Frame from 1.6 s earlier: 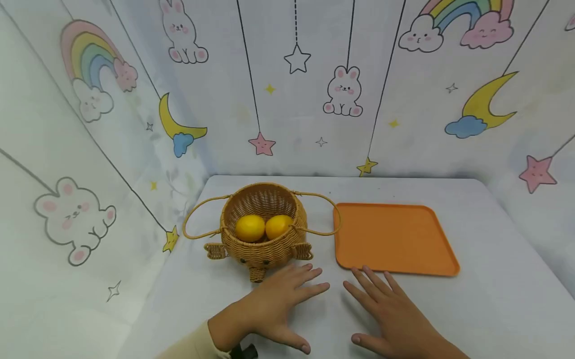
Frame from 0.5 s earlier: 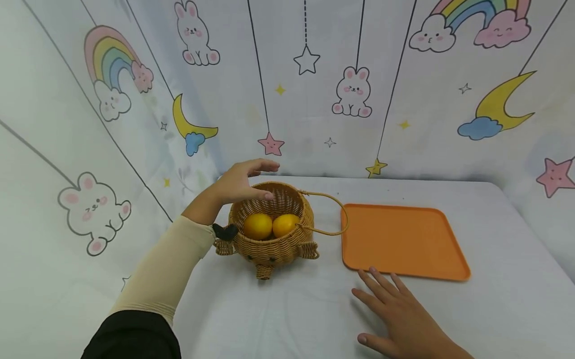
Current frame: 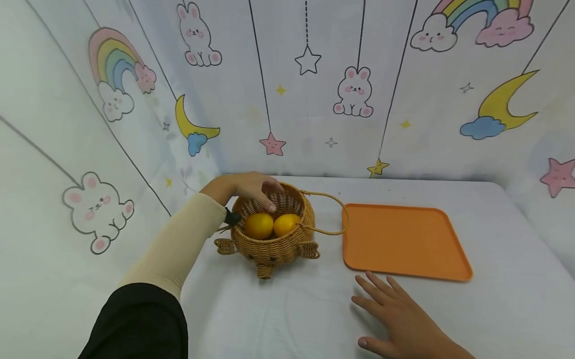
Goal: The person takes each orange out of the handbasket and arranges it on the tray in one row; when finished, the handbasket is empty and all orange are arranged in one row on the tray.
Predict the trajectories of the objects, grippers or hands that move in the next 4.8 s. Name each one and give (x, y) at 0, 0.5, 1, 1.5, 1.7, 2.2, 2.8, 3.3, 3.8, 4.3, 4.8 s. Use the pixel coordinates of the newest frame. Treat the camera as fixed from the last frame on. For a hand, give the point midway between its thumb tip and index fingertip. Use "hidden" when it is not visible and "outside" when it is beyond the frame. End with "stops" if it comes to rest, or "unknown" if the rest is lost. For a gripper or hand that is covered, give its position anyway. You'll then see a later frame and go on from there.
yellow-orange citrus fruit: (259, 226) (259, 226) (262, 226) (270, 215) (273, 211) (277, 210) (293, 228) (353, 233) (387, 231) (384, 234) (388, 235)
left hand: (282, 199) (270, 220) (260, 226) (270, 216) (275, 211) (278, 209) (295, 228) (355, 234) (388, 232) stops
right hand: (356, 321) (354, 330) (356, 334) (358, 323) (360, 320) (364, 313) (367, 310) (389, 302) (413, 295) (417, 299) (416, 299)

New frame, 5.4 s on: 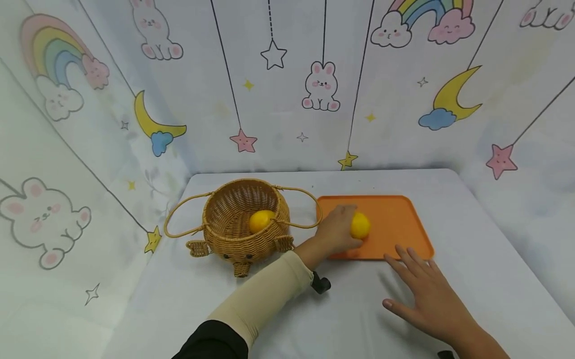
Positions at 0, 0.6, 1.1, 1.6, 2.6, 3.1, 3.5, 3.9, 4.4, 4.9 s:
yellow-orange citrus fruit: (262, 221) (262, 221) (262, 221) (262, 221) (262, 221) (262, 221) (262, 221) (265, 221) (262, 214) (262, 202)
left hand: (363, 224) (358, 236) (317, 280) (298, 284) (263, 176) (264, 190) (268, 207) (267, 222) (263, 213) (263, 200)
right hand: (386, 280) (378, 276) (357, 278) (351, 281) (351, 281) (358, 289) (357, 293) (357, 298) (359, 294) (360, 284)

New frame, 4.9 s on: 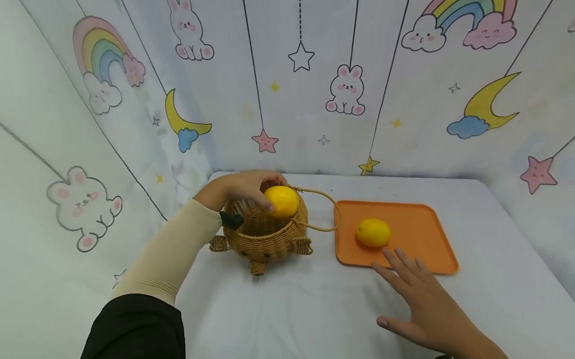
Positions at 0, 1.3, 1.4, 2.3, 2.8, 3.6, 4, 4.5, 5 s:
yellow-orange citrus fruit: (281, 201) (429, 229) (431, 234) (430, 236) (424, 227) stops
left hand: (282, 200) (432, 232) (433, 235) (433, 238) (436, 243) (375, 296) (358, 310) (350, 308) (358, 302)
right hand: (377, 294) (428, 302) (429, 304) (429, 300) (427, 297) (410, 300) (396, 303) (388, 304) (394, 305)

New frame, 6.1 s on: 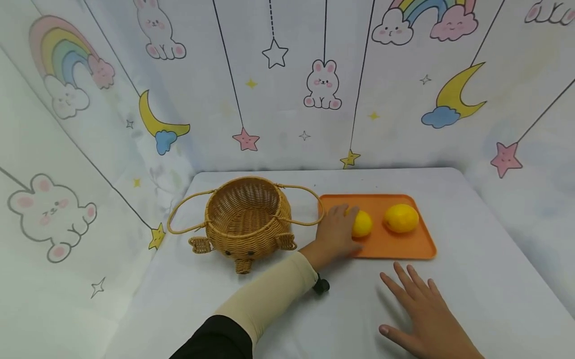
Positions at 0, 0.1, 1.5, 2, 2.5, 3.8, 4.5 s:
yellow-orange citrus fruit: (360, 223) (360, 223) (271, 191) (247, 191) (249, 207) (233, 217) (233, 217)
left hand: (362, 227) (360, 224) (276, 191) (250, 190) (247, 205) (272, 213) (326, 276)
right hand: (382, 302) (382, 302) (364, 293) (357, 292) (359, 293) (362, 297) (368, 295)

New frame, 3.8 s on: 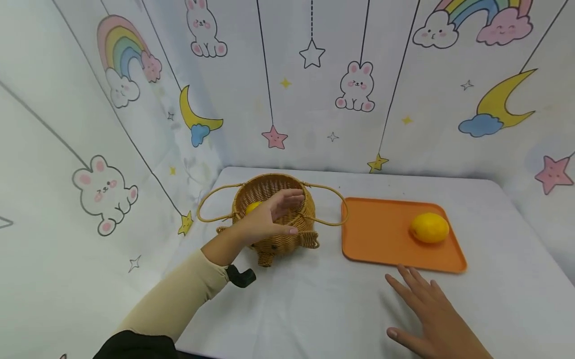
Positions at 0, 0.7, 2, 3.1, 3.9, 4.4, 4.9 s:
yellow-orange citrus fruit: (429, 228) (429, 228) (429, 228) (433, 224) (424, 223) (387, 213) (314, 185)
left hand: (301, 211) (352, 278) (384, 279) (436, 225) (429, 224) (392, 213) (317, 186)
right hand: (387, 302) (394, 302) (409, 307) (429, 319) (422, 313) (398, 301) (386, 300)

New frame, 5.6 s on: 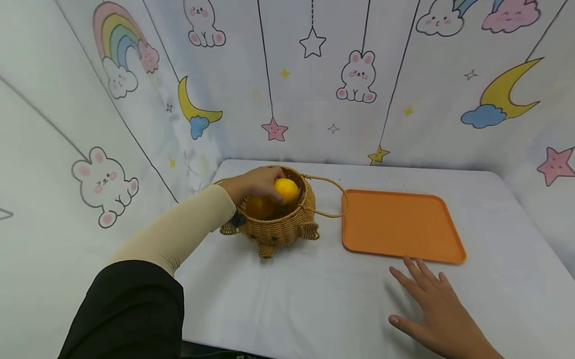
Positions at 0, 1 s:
yellow-orange citrus fruit: (286, 190) (296, 199)
left hand: (286, 192) (296, 201)

